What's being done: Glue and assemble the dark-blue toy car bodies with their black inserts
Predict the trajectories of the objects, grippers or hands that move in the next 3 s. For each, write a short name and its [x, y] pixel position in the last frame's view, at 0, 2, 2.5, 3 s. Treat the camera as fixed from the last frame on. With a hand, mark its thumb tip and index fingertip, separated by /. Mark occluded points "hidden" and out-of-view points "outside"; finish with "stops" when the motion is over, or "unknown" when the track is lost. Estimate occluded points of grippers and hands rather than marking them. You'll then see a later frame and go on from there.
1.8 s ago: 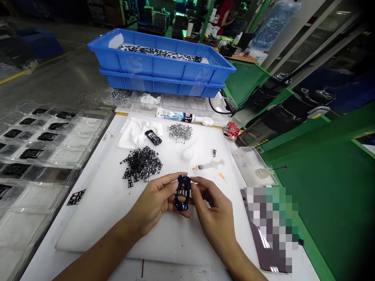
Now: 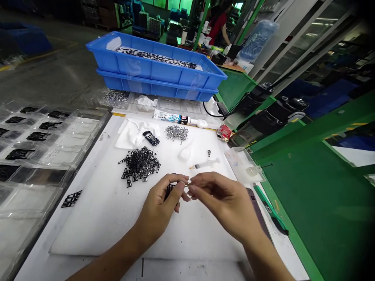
dark-blue toy car body: [172, 190] [177, 194] [176, 195] [178, 199]
white glue bottle with thin nozzle: [185, 153] [185, 153] [202, 167] [241, 197]
left hand: [184, 181]/[187, 181] [184, 187]/[181, 191] [181, 188]/[181, 193] [184, 192]/[186, 200]
right hand: [194, 188]/[193, 183] [186, 146]/[198, 151] unknown

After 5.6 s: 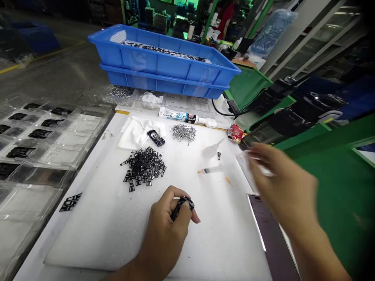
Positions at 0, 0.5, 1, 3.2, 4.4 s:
dark-blue toy car body: [183, 206] [184, 207] [185, 207] [184, 208] [191, 209]
thin metal rod: hidden hidden [219, 192] [286, 175] [286, 175]
purple smartphone: [270, 238] [270, 238] hidden hidden [267, 250]
left hand: [189, 199]/[190, 207] [190, 201]/[191, 209] [193, 199]/[194, 208] [193, 201]/[192, 207] [187, 190]/[194, 182]

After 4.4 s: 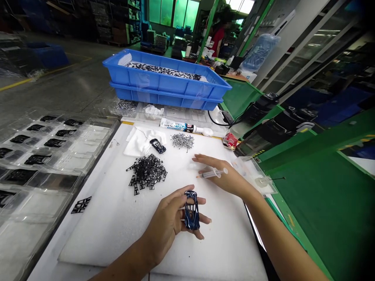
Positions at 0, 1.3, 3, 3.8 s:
dark-blue toy car body: [191, 210] [194, 207] [192, 201] [193, 203]
clear syringe with orange tip: [213, 173] [229, 191] hidden [244, 198]
left hand: [187, 192]/[194, 186] [190, 194]/[194, 184] [188, 189]/[190, 179] [189, 192]/[192, 179]
right hand: [204, 174]/[194, 160] [237, 173]/[224, 187] unknown

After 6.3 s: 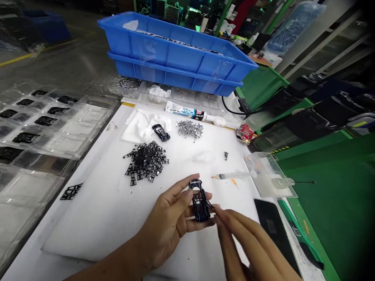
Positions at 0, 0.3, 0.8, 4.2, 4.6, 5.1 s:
dark-blue toy car body: hidden hidden hidden hidden [176, 192] [186, 202]
small black insert: [211, 207] [201, 203] [197, 203] hidden hidden hidden
right hand: [220, 226]/[215, 211] [216, 221]/[204, 205] [212, 224]/[199, 208] [193, 140]/[194, 136] [222, 121]/[219, 125] [207, 190]/[201, 185]

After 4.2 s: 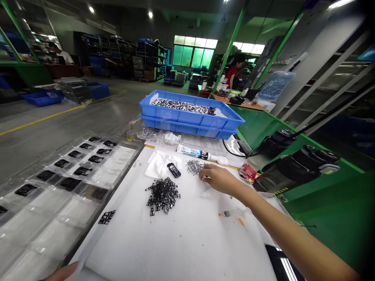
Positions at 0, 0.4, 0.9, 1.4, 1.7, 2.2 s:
dark-blue toy car body: hidden [188, 220] [195, 232] [198, 236] [194, 237] [192, 233]
right hand: [200, 177]/[201, 174] [218, 166]/[218, 168] [210, 220]/[207, 218] [203, 223]/[203, 223] [199, 227]/[200, 227] [244, 199]/[241, 191]

